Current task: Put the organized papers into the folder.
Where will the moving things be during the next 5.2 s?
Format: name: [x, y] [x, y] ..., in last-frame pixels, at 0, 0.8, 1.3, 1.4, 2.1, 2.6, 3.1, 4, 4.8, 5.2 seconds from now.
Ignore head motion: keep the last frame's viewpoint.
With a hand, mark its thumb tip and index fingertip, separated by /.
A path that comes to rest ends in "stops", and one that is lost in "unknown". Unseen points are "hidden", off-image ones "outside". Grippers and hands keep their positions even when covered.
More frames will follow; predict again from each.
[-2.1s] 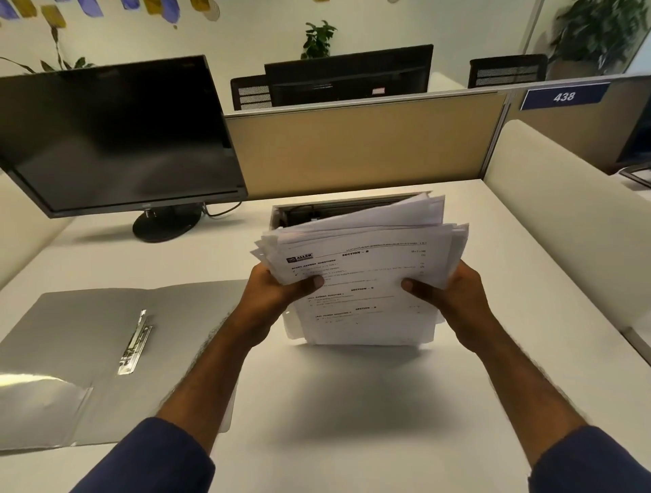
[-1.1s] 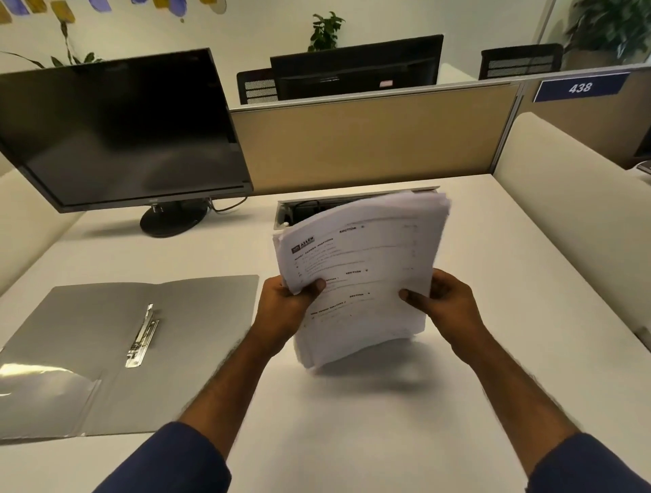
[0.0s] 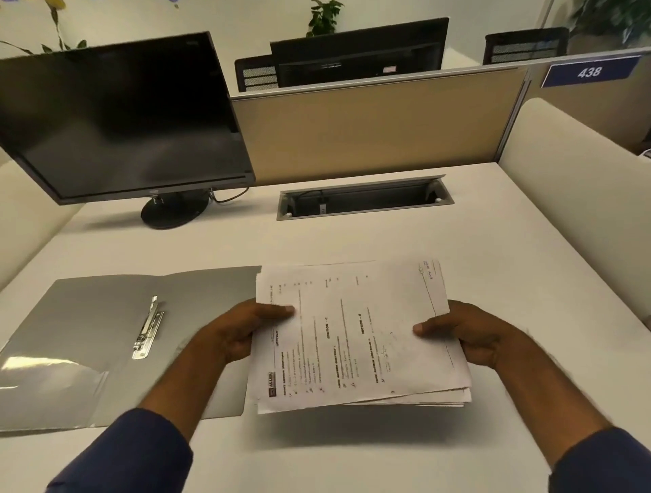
stack of printed papers: [358, 333] [359, 295] [359, 300] [359, 298] [363, 271] [364, 278] [356, 289] [359, 293] [359, 291] [372, 297]
left hand: [291, 312]/[297, 308] [266, 250]/[279, 260] [268, 250]/[278, 255] [268, 247]/[278, 252] [305, 285]/[301, 264] [313, 305]/[311, 302] [304, 315]/[296, 298] [299, 289]/[302, 282] [312, 314]/[304, 300] [295, 290]/[295, 285]
right hand: [414, 333]/[402, 314] [452, 253]/[436, 250] [452, 249]/[442, 257] [453, 254]/[443, 264] [406, 290]/[419, 276] [405, 312]/[411, 324] [405, 316]/[410, 324] [414, 293]/[421, 294] [407, 320]/[411, 336] [416, 309]/[433, 293]

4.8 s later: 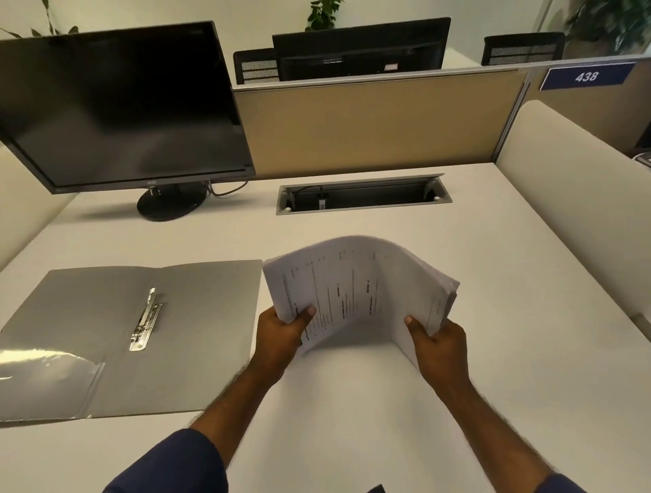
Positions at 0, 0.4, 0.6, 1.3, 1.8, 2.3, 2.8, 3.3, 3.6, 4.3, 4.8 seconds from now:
stack of printed papers: [361, 285] [374, 290] [355, 278] [340, 284] [343, 293] [330, 253] [333, 281] [329, 282] [317, 287] [316, 276] [307, 271]
left hand: [314, 306]/[306, 293] [298, 283]/[298, 278] [294, 255]/[300, 248] [300, 238]/[312, 197] [299, 275]/[303, 258] [293, 261]/[292, 241] [297, 294]/[301, 284] [290, 289]/[295, 284] [278, 290]/[289, 286] [277, 286]/[284, 271] [254, 237]/[251, 219]
right hand: [408, 314]/[412, 329] [417, 303]/[434, 287] [434, 250]/[491, 201] [368, 261]/[364, 263] [383, 272]/[373, 256] [369, 267]/[371, 289] [360, 300]/[360, 303] [355, 304]/[360, 290] [355, 288]/[356, 274] [358, 289]/[356, 277] [355, 286]/[353, 272]

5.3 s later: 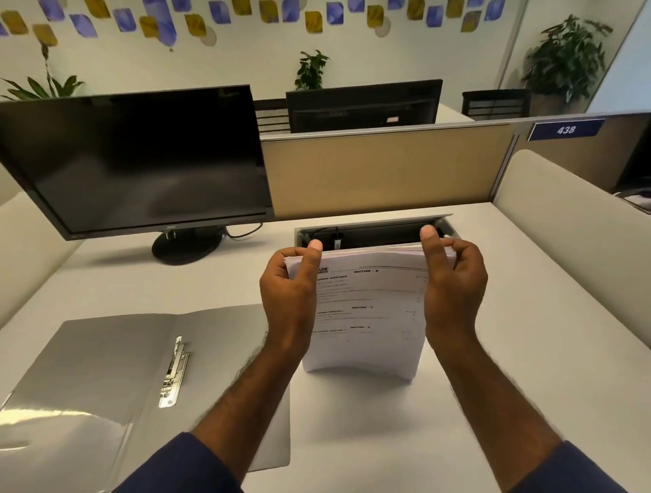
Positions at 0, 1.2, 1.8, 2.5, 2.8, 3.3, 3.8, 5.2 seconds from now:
stack of printed papers: [366, 315] [364, 315] [361, 315] [398, 319] [414, 318] [416, 326] [414, 344] [392, 319]
gray clip folder: [146, 392] [146, 392] [146, 392] [187, 384] [251, 368] [263, 368] [295, 381] [299, 382]
left hand: [309, 240]/[311, 253] [325, 256]/[313, 256] [309, 250]/[302, 249] [295, 382]/[280, 352] [347, 370]/[339, 352] [325, 394]/[320, 364] [366, 402]/[362, 376] [358, 327]/[352, 308]
right hand: [432, 230]/[434, 243] [411, 281]/[425, 258] [389, 313]/[389, 306] [420, 308]/[423, 297] [439, 307]/[440, 295] [444, 314]/[442, 302] [439, 334]/[433, 321] [415, 334]/[423, 312]

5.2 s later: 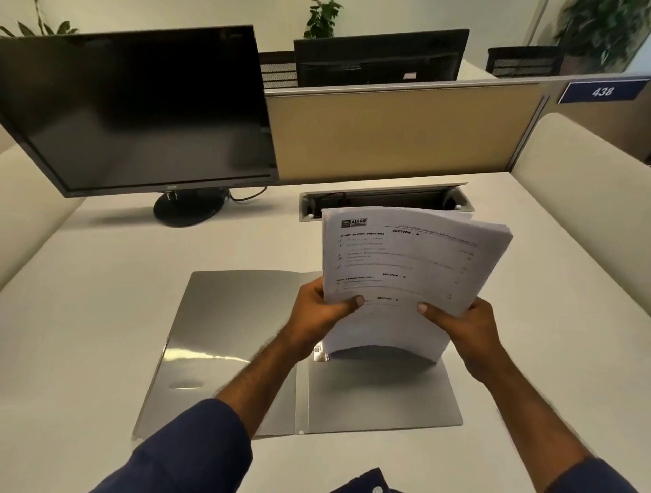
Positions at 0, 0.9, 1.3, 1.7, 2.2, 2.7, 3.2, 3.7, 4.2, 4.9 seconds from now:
stack of printed papers: [399, 288] [403, 323] [391, 337] [382, 334] [380, 335] [379, 339] stops
left hand: [363, 294]/[358, 275] [306, 307]/[304, 287] [311, 356]/[299, 308] [311, 357]/[300, 311] [311, 357]/[300, 312] [309, 358]/[304, 314] [339, 425]/[315, 359] [342, 426]/[319, 361] [340, 423]/[320, 367] [339, 421]/[321, 365]
right hand: [422, 304]/[432, 282] [427, 326]/[423, 307] [414, 340]/[411, 323] [400, 334]/[400, 318] [396, 332]/[395, 317] [398, 310]/[419, 307] [401, 310]/[416, 302] [418, 369]/[428, 330] [436, 423]/[442, 363] [437, 417]/[438, 364]

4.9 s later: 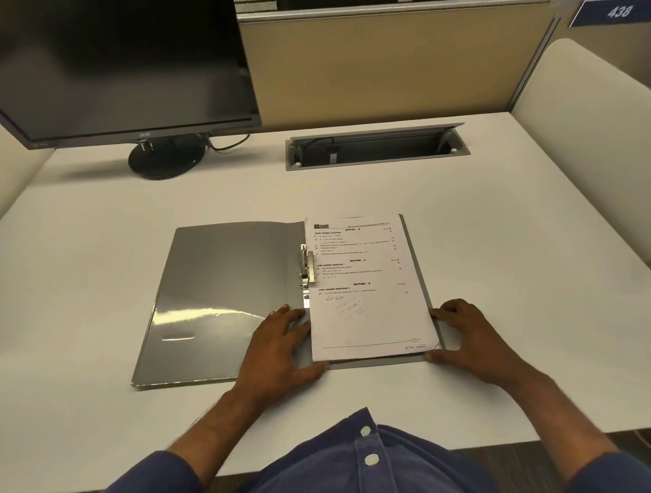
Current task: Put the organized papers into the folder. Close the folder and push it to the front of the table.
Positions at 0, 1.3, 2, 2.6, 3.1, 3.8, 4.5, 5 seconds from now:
left hand: [329, 360]/[311, 311] [271, 307]/[258, 291] [291, 261]/[291, 245] [304, 262]/[306, 271] [310, 287]/[297, 284] [311, 300]/[295, 289] [270, 289]/[263, 270] [215, 285]/[178, 284]
right hand: [423, 353]/[426, 306] [392, 298]/[400, 272] [340, 280]/[360, 249] stops

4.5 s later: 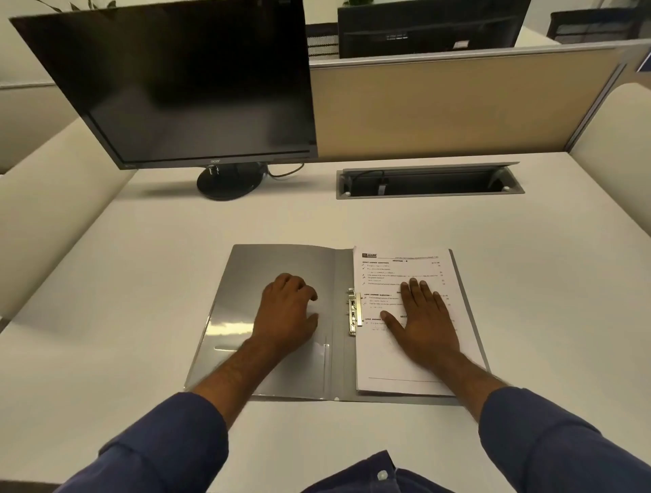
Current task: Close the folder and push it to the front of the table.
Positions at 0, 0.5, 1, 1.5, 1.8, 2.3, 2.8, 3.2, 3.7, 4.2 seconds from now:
gray clip folder: [337, 317] [337, 317] [330, 321] [349, 315] [407, 310] [415, 321] [413, 319] [407, 294] [350, 234] [289, 213]
left hand: [318, 312]/[313, 294] [267, 303]/[232, 298] [236, 265]/[219, 257] [349, 221]/[341, 215] [396, 290]/[396, 278] [383, 326]/[361, 295] [386, 332]/[359, 326] [359, 316]/[349, 300] [298, 255]/[297, 242] [249, 231]/[253, 229]
right hand: [387, 311]/[408, 281] [388, 311]/[408, 281] [387, 311]/[407, 281] [391, 297]/[410, 276] [482, 253]/[450, 268] [472, 306]/[491, 304] [446, 329]/[476, 317] [443, 305]/[465, 306] [390, 250]/[394, 241] [321, 226]/[329, 217]

